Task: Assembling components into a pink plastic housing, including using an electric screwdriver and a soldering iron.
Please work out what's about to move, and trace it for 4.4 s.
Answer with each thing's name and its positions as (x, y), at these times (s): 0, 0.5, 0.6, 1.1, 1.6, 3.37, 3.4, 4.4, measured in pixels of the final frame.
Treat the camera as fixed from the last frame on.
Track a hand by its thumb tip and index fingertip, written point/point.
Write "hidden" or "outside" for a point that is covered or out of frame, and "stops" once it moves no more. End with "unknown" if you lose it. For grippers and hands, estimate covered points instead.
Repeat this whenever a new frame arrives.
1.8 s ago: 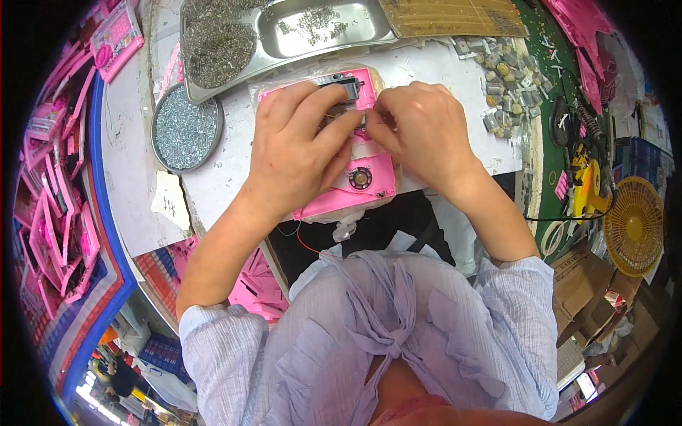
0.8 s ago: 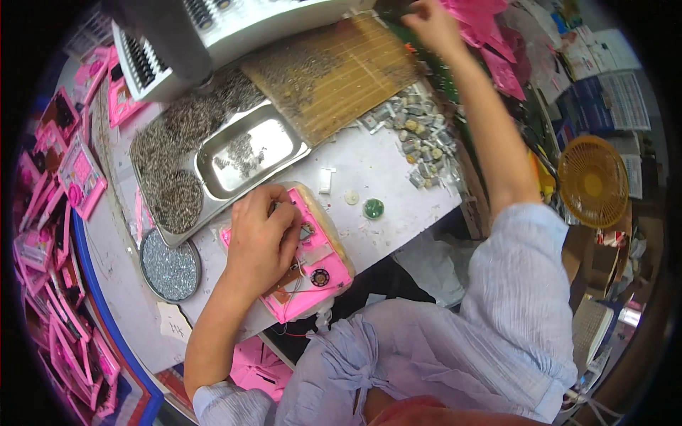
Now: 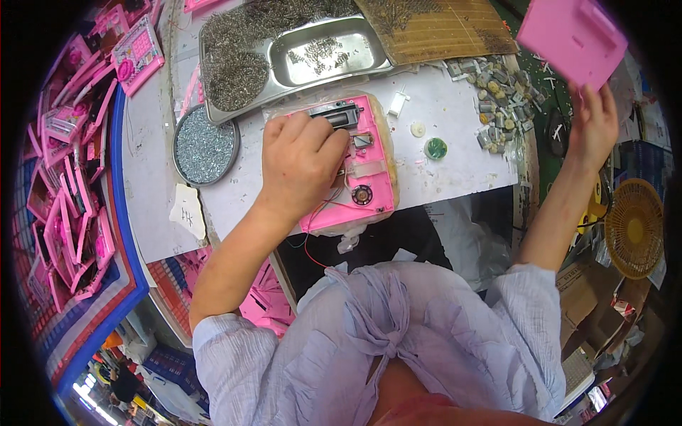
pink plastic back cover: (571, 37) (537, 67) (518, 70) (342, 140) (332, 163) (334, 157) (334, 158) (337, 166)
left hand: (342, 146)/(344, 139) (352, 157)/(363, 137) (352, 157)/(362, 136) (323, 164)/(275, 108) (320, 183)/(275, 135) (322, 234)/(286, 172) (323, 234)/(287, 172) (204, 155)/(200, 154)
right hand: (588, 82)/(595, 73) (558, 132)/(565, 108) (542, 137)/(545, 107) (399, 187)/(412, 129) (388, 196)/(379, 154) (324, 226)/(311, 215) (324, 226)/(311, 215) (212, 139)/(214, 129)

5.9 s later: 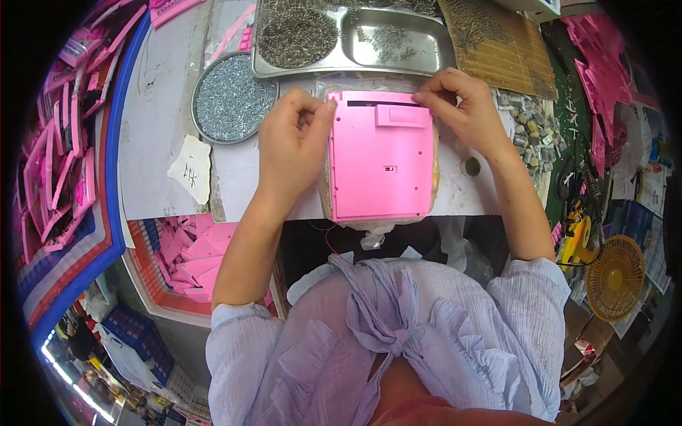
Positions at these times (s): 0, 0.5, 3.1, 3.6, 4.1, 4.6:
grey electric screwdriver: hidden hidden (487, 69) (561, 233) (556, 210) (551, 269)
left hand: (331, 111)/(319, 120) (344, 121)/(323, 120) (383, 194)/(389, 186) (390, 194)/(391, 184) (238, 99)/(235, 99) (217, 90)/(212, 89)
right hand: (422, 97)/(422, 93) (337, 57)/(340, 50) (510, 46)/(466, 10) (537, 268)/(505, 165) (535, 233)/(517, 158) (502, 275)/(497, 220)

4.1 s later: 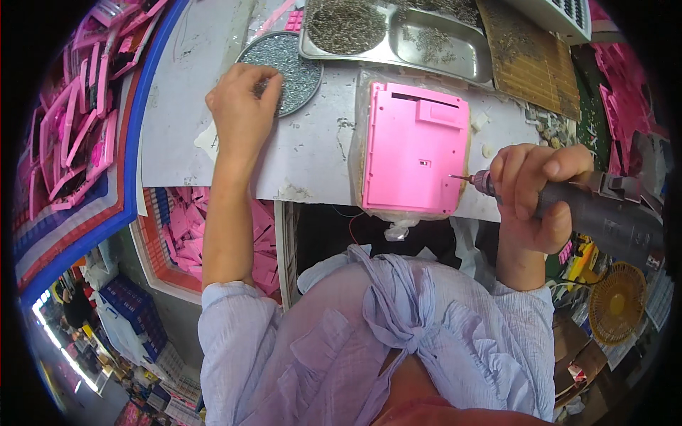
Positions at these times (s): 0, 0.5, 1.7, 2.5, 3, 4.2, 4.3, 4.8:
grey electric screwdriver: (581, 208) (570, 268) (547, 271) (565, 103) (581, 167) (498, 36) (484, 61) (497, 125)
left hand: (277, 78)/(274, 78) (256, 67)/(250, 66) (413, 177)/(418, 170) (415, 180)/(412, 179) (401, 166)/(405, 158) (391, 166)/(390, 164) (391, 166)/(391, 164) (376, 153)/(374, 146)
right hand: (562, 227)/(550, 160) (528, 269)/(523, 219) (456, 238)/(482, 221) (485, 83)/(504, 82) (572, 238)/(551, 162) (385, 56)/(412, 60) (370, 84)/(404, 79) (455, 168)/(426, 100)

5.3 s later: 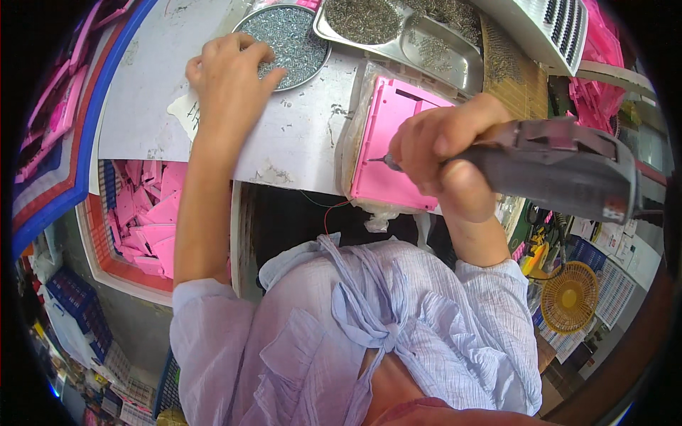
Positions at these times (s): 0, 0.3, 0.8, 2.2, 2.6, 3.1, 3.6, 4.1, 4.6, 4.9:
pink toy housing with circuit board: (400, 144) (400, 144) (400, 144) (400, 144) (400, 144) (248, 149) hidden hidden hidden hidden
pink plastic back cover: (402, 142) (402, 142) (402, 142) (402, 142) (402, 142) (249, 153) hidden hidden hidden hidden
grey electric screwdriver: (533, 170) (501, 180) (542, 218) (565, 179) (544, 220) (596, 217) (583, 123) (560, 13) stops
pink toy housing with circuit board: outside outside outside outside outside outside outside outside (362, 24) (408, 148)
left hand: (287, 71)/(280, 59) (278, 57)/(271, 57) (355, 175)/(358, 167) (394, 173)/(423, 152) (397, 171)/(425, 151) (212, 164)/(185, 150) (145, 151)/(129, 149) outside (319, 99)/(334, 70) (373, 214)/(400, 203)
right hand: (456, 175)/(449, 139) (373, 175)/(398, 162) (484, 236)/(466, 173) (528, 156)/(528, 145) (505, 191)/(505, 181) (597, 217)/(599, 189) (577, 122)/(563, 82) (602, 366)/(610, 363) (444, 142)/(411, 115) (431, 150)/(414, 138)

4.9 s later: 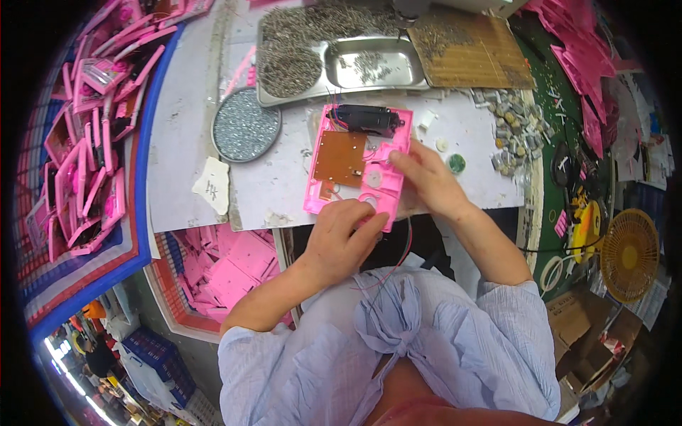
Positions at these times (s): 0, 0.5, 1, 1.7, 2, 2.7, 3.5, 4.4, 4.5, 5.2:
small white plastic lever: (426, 120) (426, 120) (426, 120) (426, 120) (426, 120) (426, 120) hidden hidden hidden (481, 142)
left hand: (365, 230)/(375, 213) (362, 222)/(364, 212) (364, 222)/(364, 213) (384, 218)/(384, 197) (369, 235)/(372, 224) (338, 232)/(336, 219) (337, 230)/(334, 221) (337, 229)/(334, 220) (336, 229)/(334, 220) (370, 75)/(360, 64)
right hand: (389, 155)/(375, 150) (392, 149)/(409, 148) (378, 151)/(378, 143) (404, 238)/(394, 193) (378, 227)/(368, 198) (350, 225)/(347, 209) outside (414, 173)/(411, 160) (420, 159)/(416, 147) (476, 148)/(473, 134)

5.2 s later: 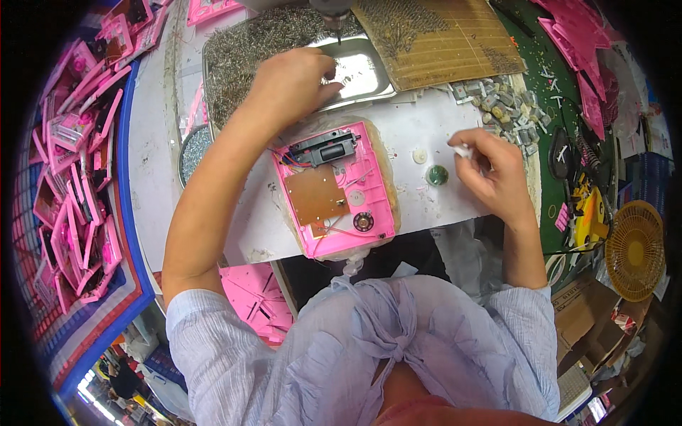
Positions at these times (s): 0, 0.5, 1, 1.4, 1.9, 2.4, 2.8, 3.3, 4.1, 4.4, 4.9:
small white plastic lever: (464, 151) (407, 108) (387, 102) (393, 99) (389, 99) (378, 102) (378, 106) (390, 106) (402, 107) stops
small metal springs: hidden (342, 76) (344, 74) (354, 70) (351, 75) (346, 75) (346, 78) (352, 80) (351, 94) stops
left hand: (331, 85)/(319, 74) (336, 84)/(331, 69) (340, 72)/(337, 81) (347, 72)/(342, 81) (340, 73)/(342, 87) (336, 75)/(339, 91) (335, 78)/(338, 91) (342, 89)/(338, 82) (341, 103)/(337, 93) (344, 102)/(340, 88) (349, 106)/(344, 92)
right hand: (458, 158)/(453, 143) (369, 75)/(382, 96) (350, 74)/(350, 74) (356, 63)/(364, 90) (355, 60)/(363, 88) (356, 63)/(359, 87) (356, 71)/(361, 82) (360, 65)/(366, 88) (352, 75)/(354, 104) (351, 78)/(347, 103) (354, 85)/(356, 100)

